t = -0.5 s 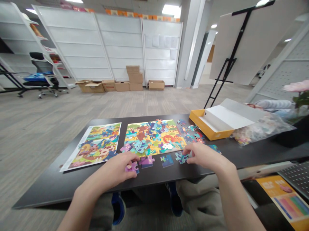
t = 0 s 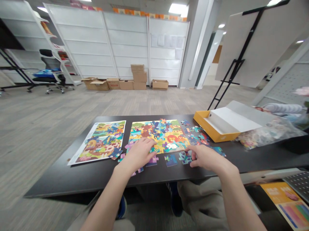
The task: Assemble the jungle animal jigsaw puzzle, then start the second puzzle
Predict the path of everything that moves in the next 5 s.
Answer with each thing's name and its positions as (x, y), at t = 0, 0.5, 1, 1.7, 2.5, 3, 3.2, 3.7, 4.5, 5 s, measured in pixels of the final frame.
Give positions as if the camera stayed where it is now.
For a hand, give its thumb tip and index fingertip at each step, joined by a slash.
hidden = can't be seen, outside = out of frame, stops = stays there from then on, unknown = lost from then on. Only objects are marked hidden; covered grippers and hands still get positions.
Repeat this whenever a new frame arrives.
red and navy jigsaw piece: hidden hidden hidden hidden (208, 144) (200, 155) (200, 157) stops
teal jigsaw piece: hidden hidden hidden hidden hidden hidden hidden hidden (194, 128) (179, 126)
left hand: (154, 152)/(156, 146) (151, 152)/(153, 148) (158, 160)/(156, 146) (155, 159)/(154, 147) (155, 158)/(154, 147) (154, 157)/(154, 146) (154, 158)/(154, 147) (155, 158)/(155, 147) (155, 158)/(154, 148) (160, 157)/(158, 150)
right hand: (194, 165)/(187, 156) (194, 166)/(188, 157) (194, 165)/(189, 155) (225, 148)/(225, 147) (205, 149)/(204, 145) (205, 164)/(203, 157) (204, 164)/(203, 156) (201, 123)/(199, 124) (195, 131)/(194, 127) (180, 128)/(178, 125)

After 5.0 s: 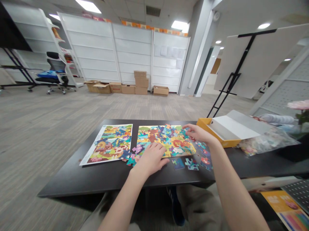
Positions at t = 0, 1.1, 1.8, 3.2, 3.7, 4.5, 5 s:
teal jigsaw piece: (185, 132) (182, 140) (182, 136) (167, 141) (166, 150) stops
left hand: (168, 160)/(166, 153) (175, 163)/(174, 156) (175, 164)/(174, 156) (169, 146)/(168, 141) (161, 152)/(164, 146) (162, 155)/(164, 146) (163, 155)/(165, 147)
right hand: (185, 133)/(183, 130) (182, 135)/(178, 138) (183, 141)/(184, 138) (170, 145)/(169, 140) (166, 146)/(167, 144) (169, 141)/(169, 142) (168, 140)/(169, 144)

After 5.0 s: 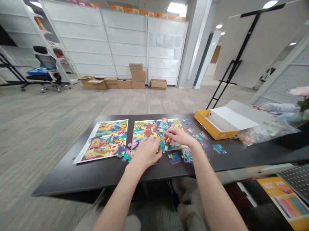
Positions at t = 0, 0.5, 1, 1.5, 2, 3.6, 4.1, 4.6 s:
teal jigsaw piece: (162, 145) (165, 137) (174, 133) (174, 135) (188, 128) (187, 127) hidden hidden
left hand: (159, 149)/(161, 141) (160, 146)/(163, 136) (166, 154)/(166, 151) (166, 154)/(166, 151) (165, 155)/(166, 152) (103, 146)/(95, 147) (101, 149)/(89, 147) (100, 149)/(88, 142)
right hand: (164, 135)/(166, 138) (168, 134)/(168, 134) (177, 129)/(175, 130) (175, 133)/(175, 132) (190, 126)/(187, 124) (189, 127)/(188, 126) (177, 127)/(176, 127) (176, 128)/(176, 128)

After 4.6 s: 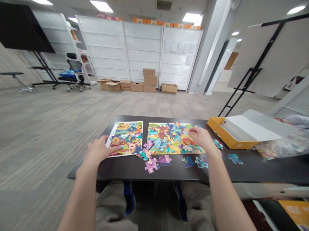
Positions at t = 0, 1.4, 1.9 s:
teal and purple jigsaw piece: hidden (141, 135) (168, 150)
left hand: (119, 145)/(109, 138) (142, 137)/(138, 130) (169, 151)/(173, 147)
right hand: (189, 132)/(189, 132) (192, 133)/(190, 133) (184, 146)/(184, 145)

